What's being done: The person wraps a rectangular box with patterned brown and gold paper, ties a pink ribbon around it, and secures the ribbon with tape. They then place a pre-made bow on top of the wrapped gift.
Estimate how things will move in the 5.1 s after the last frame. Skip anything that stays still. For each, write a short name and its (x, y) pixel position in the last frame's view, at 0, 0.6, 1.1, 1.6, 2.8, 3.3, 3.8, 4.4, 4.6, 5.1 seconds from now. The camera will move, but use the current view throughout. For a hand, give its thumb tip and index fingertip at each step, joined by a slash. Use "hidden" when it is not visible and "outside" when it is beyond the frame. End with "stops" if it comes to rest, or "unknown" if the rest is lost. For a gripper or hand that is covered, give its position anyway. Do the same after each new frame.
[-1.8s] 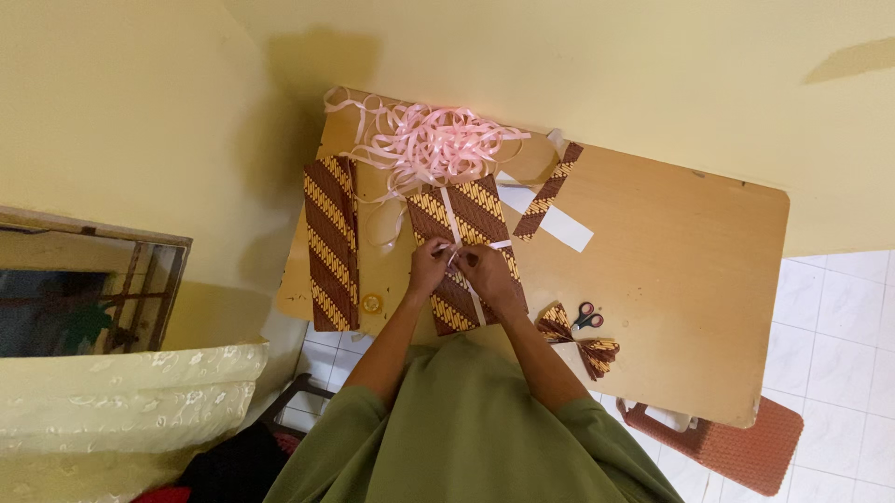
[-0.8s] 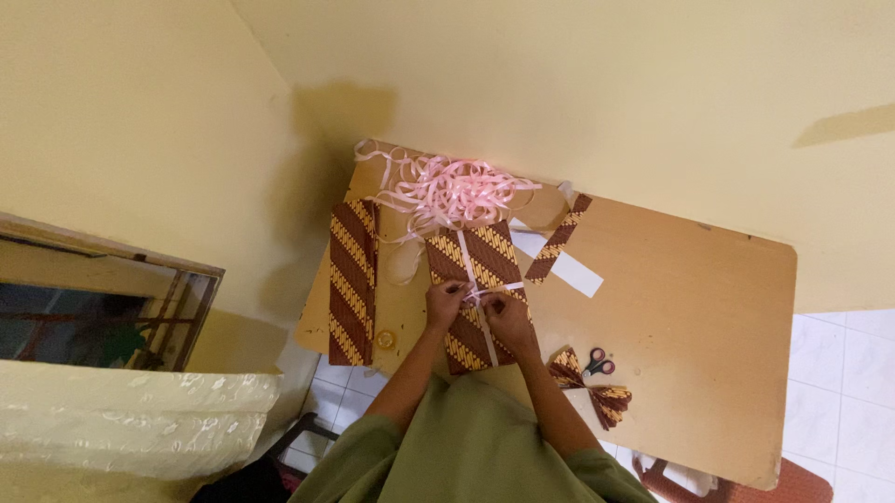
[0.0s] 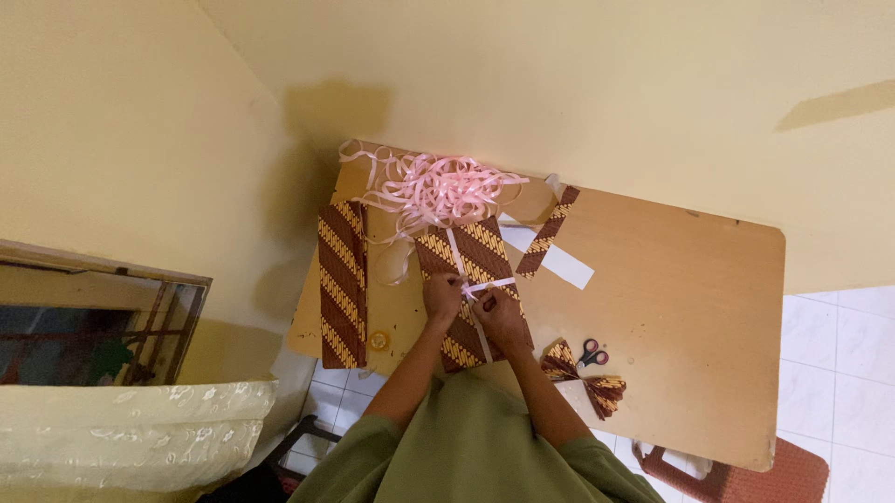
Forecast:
left hand: (466, 276)/(463, 280) (459, 274)/(458, 277) (464, 276)/(448, 292) (444, 273)/(444, 271) (452, 284)/(452, 279) (462, 294)/(459, 292) (460, 301)/(456, 297) (383, 339)/(377, 334) (383, 358)/(369, 345) (388, 356)/(375, 338)
right hand: (479, 299)/(484, 300) (480, 312)/(490, 313) (487, 311)/(491, 309) (491, 305)/(490, 306) (478, 301)/(478, 293) (466, 306)/(467, 289) (468, 303)/(468, 290) (572, 346)/(574, 339) (584, 366)/(586, 359) (575, 388)/(581, 384)

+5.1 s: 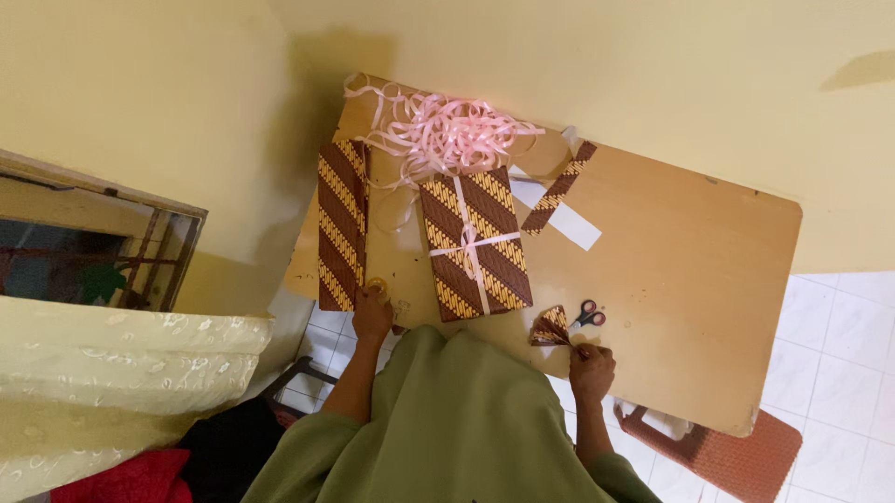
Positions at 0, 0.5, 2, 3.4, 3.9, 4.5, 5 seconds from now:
gift box wrapped in brown and gold paper: (474, 243) (474, 243) (504, 281) (507, 262) stops
brown and gold paper bow: (568, 341) (559, 299) (549, 250) (500, 237) stops
wrapping paper scrap strips: (554, 198) (554, 198) (554, 198) (547, 183) (555, 186) (588, 163) (587, 145)
left hand: (389, 306)/(376, 288) (432, 275)/(427, 280) (433, 284)/(422, 287) (353, 265)/(326, 259) (353, 272)/(329, 269) (369, 268)/(357, 258) (362, 258)/(352, 252)
right hand: (574, 348)/(580, 344) (559, 308)/(562, 306) (551, 260)/(555, 254) (549, 201)/(539, 171) (560, 196)/(552, 180) (603, 166)/(602, 147) (616, 144)/(609, 122)

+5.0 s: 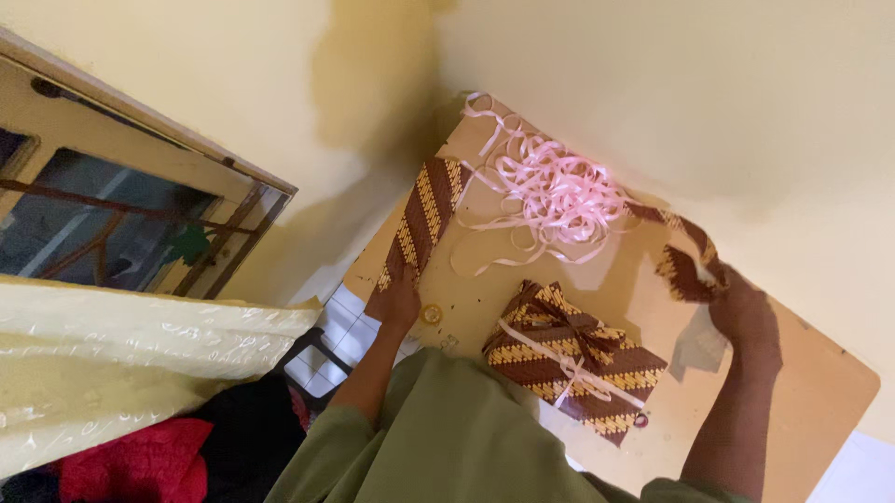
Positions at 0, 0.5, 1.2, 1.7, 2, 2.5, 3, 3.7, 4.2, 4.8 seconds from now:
brown and gold paper bow: (576, 327) (576, 327) (576, 327) (576, 327) (576, 327) (576, 327) (576, 327) (540, 334) (542, 351) (530, 414)
wrapping paper scrap strips: (695, 279) (535, 230) (405, 270) (382, 256) (380, 247) (377, 251) (381, 250) (383, 272) stops
left hand: (415, 283)/(406, 272) (421, 277)/(411, 271) (375, 290)/(345, 309) (359, 297)/(319, 298) (382, 280)/(365, 266) (404, 305)/(380, 276) (409, 308)/(372, 272) (470, 327)/(465, 326) (427, 331)/(420, 315) (444, 327)/(441, 319)
right hand: (724, 290)/(723, 261) (569, 234)/(556, 237) (430, 257)/(438, 250) (426, 257)/(434, 247) (405, 251)/(409, 241) (401, 277)/(418, 252) (471, 313)/(470, 297) (541, 325)/(540, 318) (545, 325)/(545, 306) (486, 334)/(483, 315)

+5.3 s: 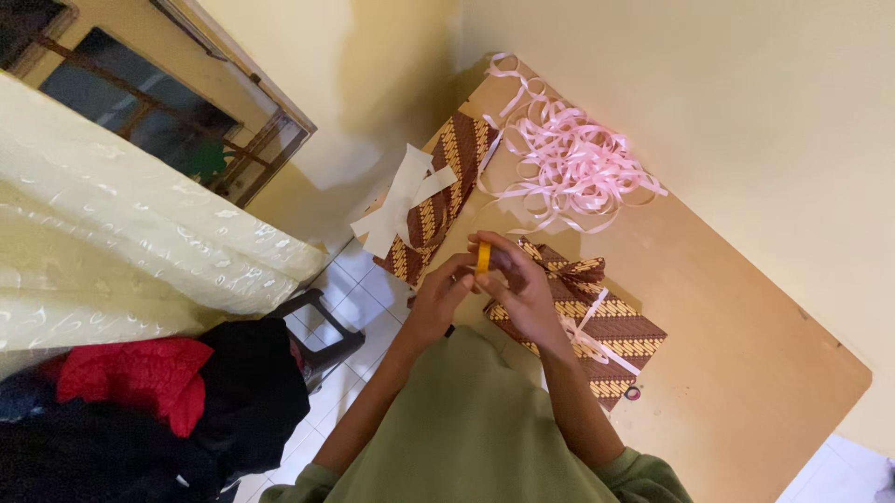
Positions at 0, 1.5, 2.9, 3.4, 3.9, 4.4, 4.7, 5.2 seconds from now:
small yellow tape roll: (482, 257) (479, 272) (503, 255) (497, 269) (490, 271) stops
left hand: (473, 278)/(482, 260) (468, 297)/(490, 281) (492, 280)/(511, 267) (491, 285)/(506, 267) (481, 283)/(500, 266) (479, 283)/(501, 270) stops
right hand: (479, 278)/(478, 234) (488, 285)/(485, 246) (518, 255)/(510, 228) (506, 277)/(500, 248) (499, 277)/(493, 242) (492, 284)/(492, 253) (490, 287)/(493, 261) (493, 282)/(490, 264)

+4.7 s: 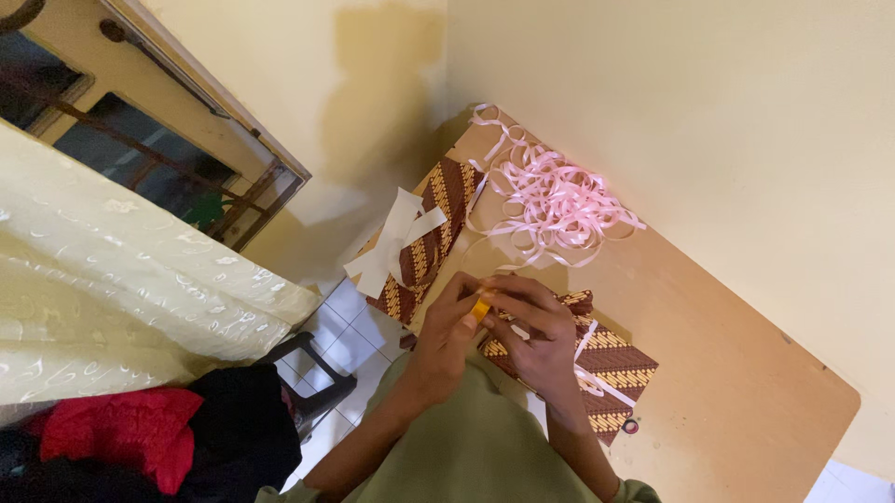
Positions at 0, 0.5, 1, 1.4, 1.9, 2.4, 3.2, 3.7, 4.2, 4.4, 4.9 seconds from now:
left hand: (474, 315)/(495, 307) (469, 317)/(494, 309) (471, 317)/(498, 315) (474, 319)/(500, 313) (480, 317)/(504, 315) (481, 319)/(498, 320) (472, 308)/(493, 302) (487, 316)/(483, 298) (488, 322)/(478, 312) (492, 324)/(483, 312) (501, 322)/(488, 311)
right hand: (484, 320)/(485, 295) (487, 316)/(483, 298) (487, 318)/(485, 302) (489, 319)/(486, 302) (489, 319)/(486, 302) (491, 317)/(485, 303) (493, 315)/(493, 292) (500, 311)/(504, 297) (495, 316)/(505, 300) (501, 314)/(510, 301) (511, 316)/(512, 298)

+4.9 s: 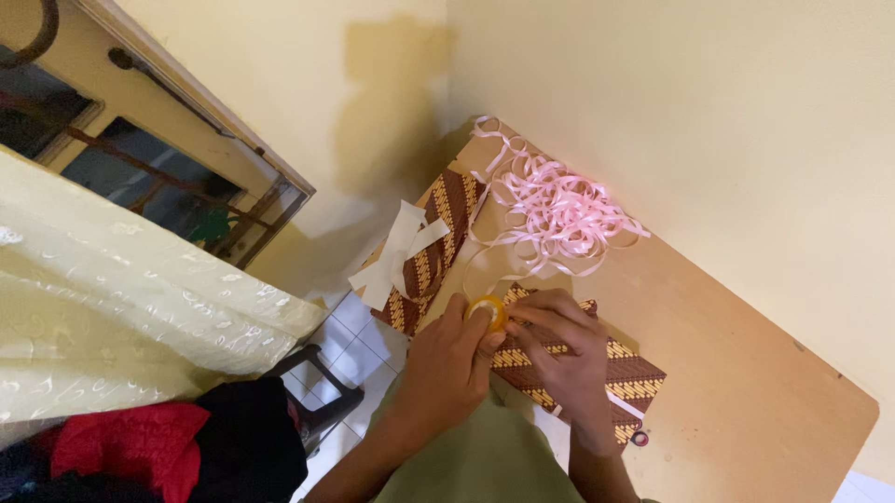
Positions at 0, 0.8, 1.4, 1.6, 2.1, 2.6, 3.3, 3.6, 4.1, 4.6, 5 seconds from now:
gift box wrapped in brown and gold paper: (585, 374) (585, 374) (585, 374) (585, 374) (585, 374) (585, 374) (585, 374) (578, 365) (583, 364) (568, 355) (519, 332)
brown and gold paper bow: (562, 314) (562, 314) (562, 314) (562, 314) (562, 314) (562, 314) (562, 314) (562, 314) (583, 319) (563, 316) (511, 300)
small yellow tape roll: (487, 313) (480, 307) (480, 306) (482, 309) (464, 313) (447, 326) (481, 357) (532, 357) (530, 351) (511, 338) (465, 327)
left hand: (501, 331)/(488, 320) (499, 328)/(479, 315) (498, 329)/(483, 310) (501, 332)/(483, 312) (476, 321)/(469, 311) (460, 336)/(446, 325) (465, 326)/(458, 324) (501, 333)/(484, 293) (517, 348)/(507, 288) (500, 343)/(488, 316) (448, 326)/(433, 293)
right hand: (511, 325)/(512, 307) (512, 311)/(507, 304) (512, 315)/(501, 298) (511, 310)/(506, 301) (493, 311)/(485, 304) (467, 319)/(461, 316) (499, 349)/(493, 348) (546, 348)/(544, 348) (546, 345)/(546, 345) (526, 330)/(526, 328) (474, 323)/(473, 319)

